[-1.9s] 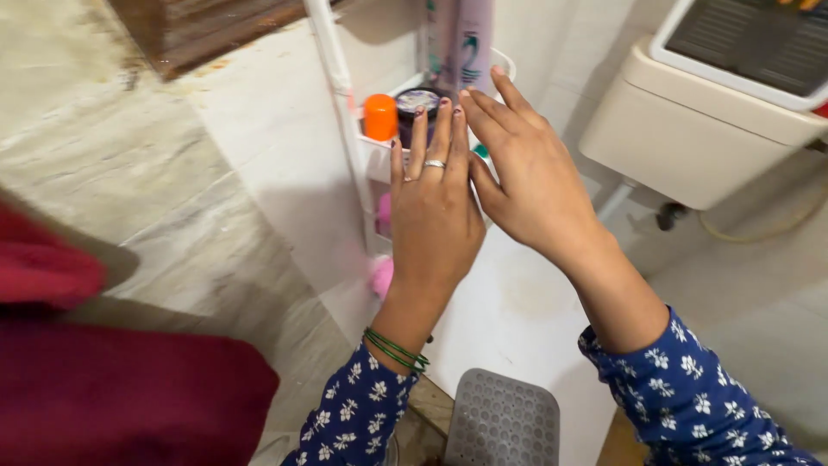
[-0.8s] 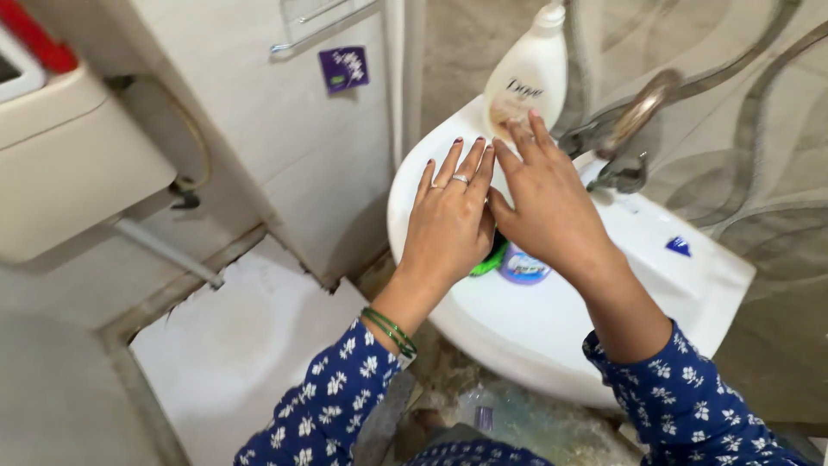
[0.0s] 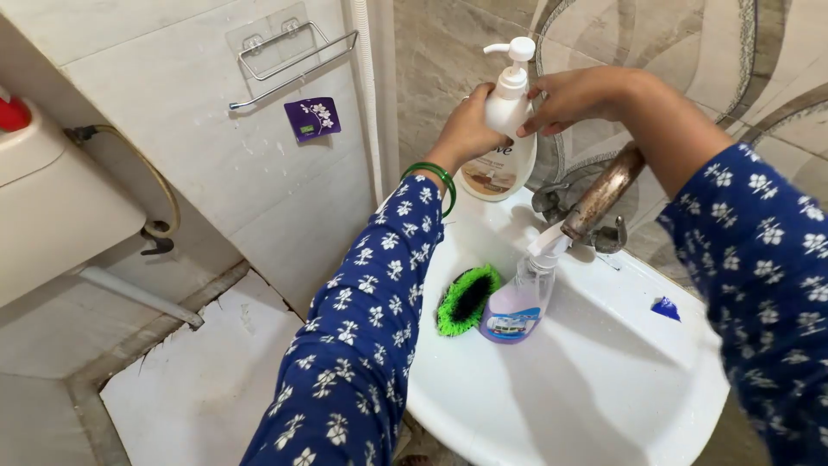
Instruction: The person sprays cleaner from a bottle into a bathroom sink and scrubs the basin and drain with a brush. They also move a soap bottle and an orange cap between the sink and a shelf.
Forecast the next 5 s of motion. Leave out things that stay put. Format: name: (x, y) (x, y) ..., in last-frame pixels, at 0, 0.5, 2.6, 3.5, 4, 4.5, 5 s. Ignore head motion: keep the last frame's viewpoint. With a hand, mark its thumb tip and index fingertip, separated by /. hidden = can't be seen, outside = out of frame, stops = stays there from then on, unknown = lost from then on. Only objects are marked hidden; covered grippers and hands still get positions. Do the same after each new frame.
white Dove pump bottle: (501, 140) (485, 157) hidden hidden hidden hidden hidden
left hand: (507, 143)/(491, 88) (500, 176)/(471, 115) unknown
right hand: (522, 138)/(539, 101) (500, 161)/(495, 129) unknown

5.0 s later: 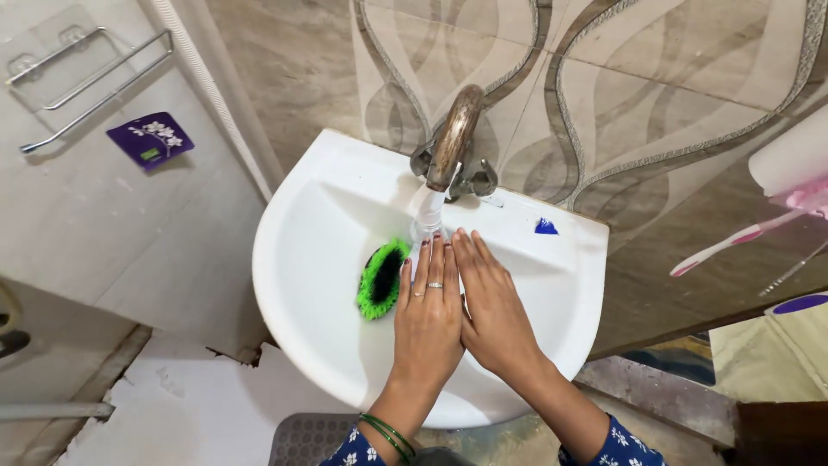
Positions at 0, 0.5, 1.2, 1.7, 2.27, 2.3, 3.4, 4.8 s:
spray bottle of purple cleaner: (428, 223) (428, 223) (428, 223) (428, 223) (428, 223) (428, 223) (428, 223) (502, 267)
small blue wrapper scrap: (546, 227) (522, 199) (490, 189) (472, 258) (556, 313) (563, 311) (517, 374) (517, 374)
left hand: (451, 296)/(447, 246) (494, 240)/(505, 208) (485, 252)/(492, 229) (466, 282)/(465, 246) (553, 340)/(569, 299) (561, 340)/(579, 299) (535, 270)/(535, 241) (521, 303)/(485, 236)
right hand: (464, 302)/(461, 237) (534, 203)/(520, 188) (498, 192)/(494, 185) (476, 265)/(471, 254) (564, 314)/(565, 305) (573, 313)/(575, 304) (526, 239)/(520, 227) (478, 217)/(517, 187)

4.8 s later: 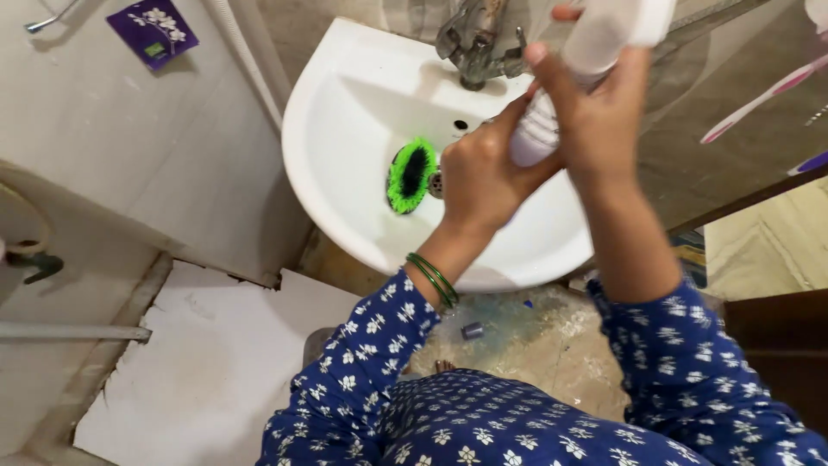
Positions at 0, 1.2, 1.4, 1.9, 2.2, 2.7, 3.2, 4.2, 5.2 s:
spray bottle of purple cleaner: (556, 110) (571, 270) (566, 261) (571, 251) (582, 215) (554, 210) (535, 228) (559, 232) (568, 259)
left hand: (573, 149)/(535, 86) (593, 288)/(570, 264) (589, 276)/(566, 259) (597, 264)/(573, 257) (600, 253)/(550, 207) (577, 311)/(528, 199) (577, 288)/(535, 222) (584, 289)/(549, 235) (552, 134)/(542, 135)
right hand: (533, 55)/(573, 19) (578, 133)/(555, 169) (581, 123)/(558, 161) (574, 124)/(558, 142) (596, 110)/(584, 91) (527, 131)/(515, 117) (472, 125)/(479, 152) (522, 127)/(525, 129) (527, 194)/(515, 202)

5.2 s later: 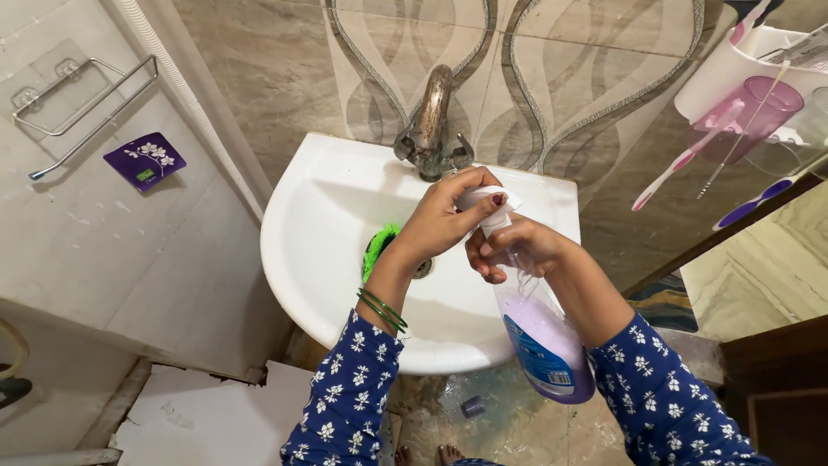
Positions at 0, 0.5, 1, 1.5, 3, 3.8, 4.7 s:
left hand: (504, 199)/(497, 199) (482, 195)/(495, 186) (480, 187)/(495, 184) (458, 188)/(474, 190) (470, 215)/(465, 195) (465, 204)/(458, 197) (501, 282)/(500, 257)
right hand: (493, 250)/(483, 257) (499, 247)/(463, 234) (492, 242)/(460, 231) (501, 239)/(465, 228) (521, 257)/(473, 242) (504, 246)/(474, 239) (498, 230)/(470, 237)

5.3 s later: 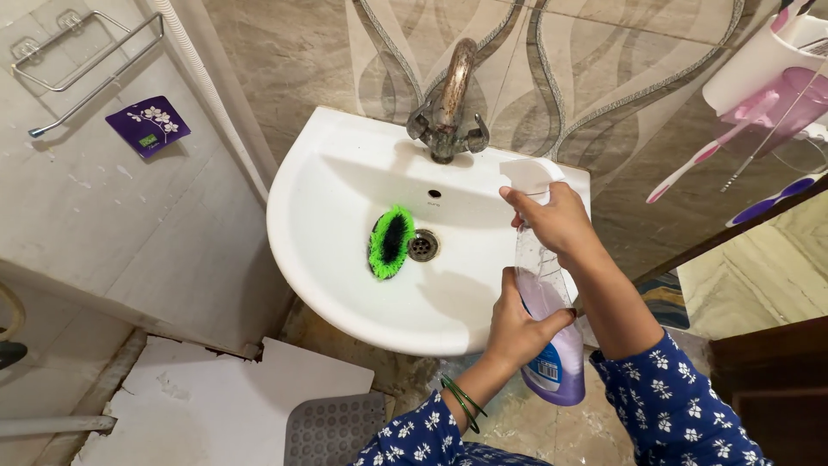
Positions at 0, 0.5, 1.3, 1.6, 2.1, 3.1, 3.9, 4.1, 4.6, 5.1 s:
spray bottle of purple cleaner: (545, 295) (544, 294) (536, 297) (535, 301) (534, 295) (543, 289) (539, 292) (553, 298) (563, 300) (565, 323)
left hand: (570, 312)/(528, 274) (568, 311)/(524, 271) (478, 186)/(480, 149) (491, 187)/(505, 166) (497, 178)/(506, 168) (490, 153)/(497, 175) (487, 162)/(499, 165) (456, 199)/(457, 197) (560, 307)/(545, 270) (580, 328)/(543, 300)
right hand: (505, 193)/(513, 202) (506, 193)/(510, 195) (495, 193)/(500, 201) (496, 195)/(494, 193) (501, 189)/(497, 189) (501, 193)/(493, 186) (499, 194)/(495, 194) (523, 191)/(531, 207) (533, 197)/(545, 202) (526, 222)/(544, 231)

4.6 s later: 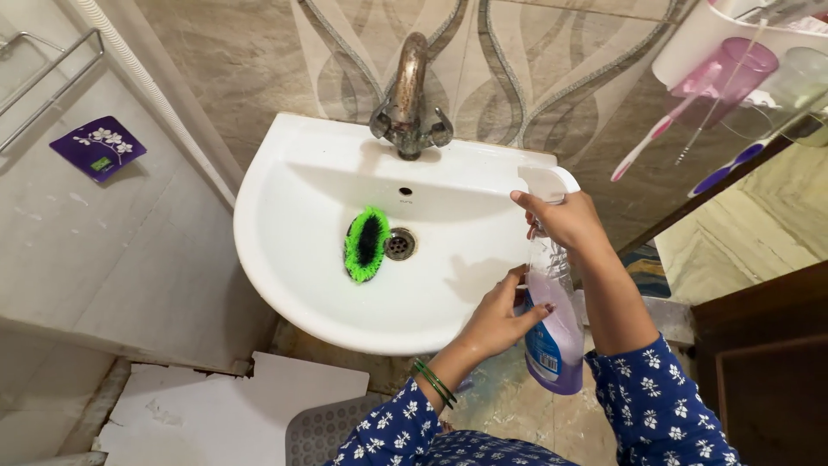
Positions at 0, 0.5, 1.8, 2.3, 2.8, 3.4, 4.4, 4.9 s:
spray bottle of purple cleaner: (551, 298) (555, 321) (544, 309) (496, 295) (492, 280) (514, 258) (501, 192) (512, 166)
left hand: (549, 305)/(532, 268) (570, 325)/(532, 298) (547, 279)/(515, 280) (499, 265)/(475, 269) (493, 248)/(469, 257) (530, 227)/(499, 224) (520, 163)/(486, 160) (529, 132)/(495, 130)
right hand: (515, 196)/(528, 199) (510, 222)/(528, 229) (472, 186)/(485, 208) (422, 177)/(440, 195) (424, 162)/(447, 190) (488, 119)/(491, 149) (468, 72)/(473, 68) (489, 68)/(494, 56)

